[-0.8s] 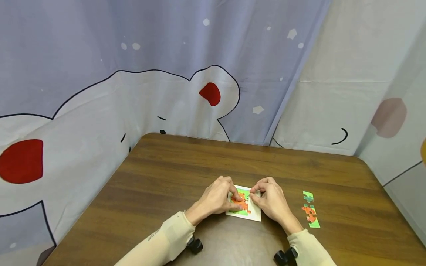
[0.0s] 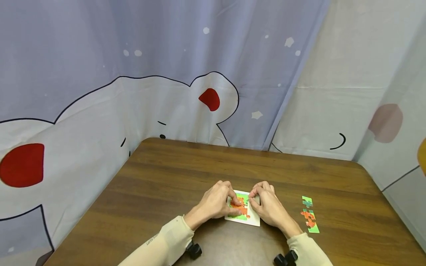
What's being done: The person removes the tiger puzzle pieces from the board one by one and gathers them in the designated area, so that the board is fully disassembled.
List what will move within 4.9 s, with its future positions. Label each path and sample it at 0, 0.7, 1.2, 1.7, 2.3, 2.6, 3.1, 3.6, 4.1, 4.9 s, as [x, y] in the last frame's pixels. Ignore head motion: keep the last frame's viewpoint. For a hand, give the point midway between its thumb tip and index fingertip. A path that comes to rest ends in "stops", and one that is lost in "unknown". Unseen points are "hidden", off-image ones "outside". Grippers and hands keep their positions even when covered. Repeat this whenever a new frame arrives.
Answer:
green puzzle piece with orange corner: [243, 198] [243, 198] [243, 198] [243, 195] [242, 194] [242, 195] [244, 193] [247, 190] [263, 191] [301, 187]
right hand: [247, 198] [246, 199] [247, 198] [247, 195] [243, 192] [241, 193] [242, 194] [245, 191] [261, 191] [296, 186]

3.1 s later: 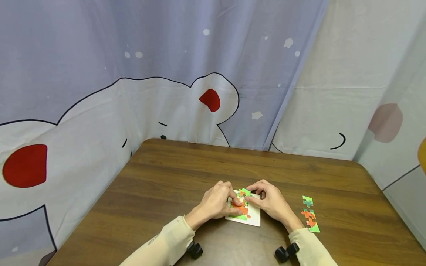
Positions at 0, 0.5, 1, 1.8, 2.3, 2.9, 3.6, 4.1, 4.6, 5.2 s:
green puzzle piece with orange corner: [244, 193] [247, 190] [264, 191] [301, 186] [292, 192] [290, 196] stops
right hand: [243, 193] [246, 191] [261, 190] [296, 185] [288, 191] [286, 195] [286, 196] [286, 196] [286, 196] [290, 178]

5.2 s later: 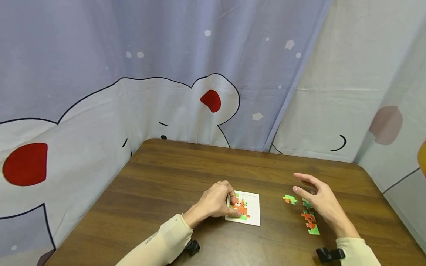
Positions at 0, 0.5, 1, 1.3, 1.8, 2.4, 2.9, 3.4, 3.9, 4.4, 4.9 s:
right hand: [290, 180] [259, 185] [244, 197] [244, 201] stops

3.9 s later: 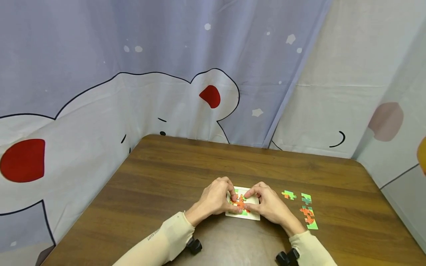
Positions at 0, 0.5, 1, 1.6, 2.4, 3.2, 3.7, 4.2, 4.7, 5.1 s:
orange puzzle piece: [241, 201] [242, 201] [242, 201] [247, 196] [282, 191] [291, 207] stops
right hand: [242, 201] [242, 199] [242, 198] [247, 192] [282, 187] [289, 202] [291, 201] [292, 192] [277, 191] [258, 193]

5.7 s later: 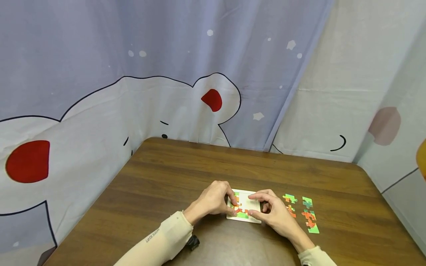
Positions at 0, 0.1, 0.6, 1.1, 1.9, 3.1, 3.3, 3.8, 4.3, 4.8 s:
orange and green puzzle piece: [243, 214] [243, 214] [243, 214] [243, 213] [243, 213] [248, 206] [258, 201] [286, 198] [293, 217] [294, 222]
right hand: [246, 203] [246, 203] [244, 209] [242, 212] [242, 212] [251, 205] [261, 200] [287, 199] [295, 215] [295, 219]

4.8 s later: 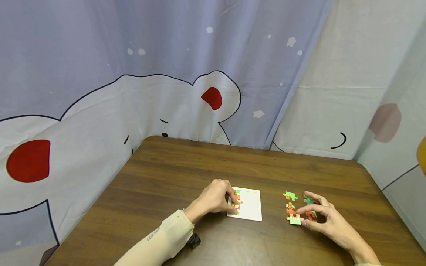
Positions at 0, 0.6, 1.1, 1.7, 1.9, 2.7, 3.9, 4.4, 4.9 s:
right hand: [296, 216] [295, 219] [297, 210] [286, 192] [272, 186] [237, 188] stops

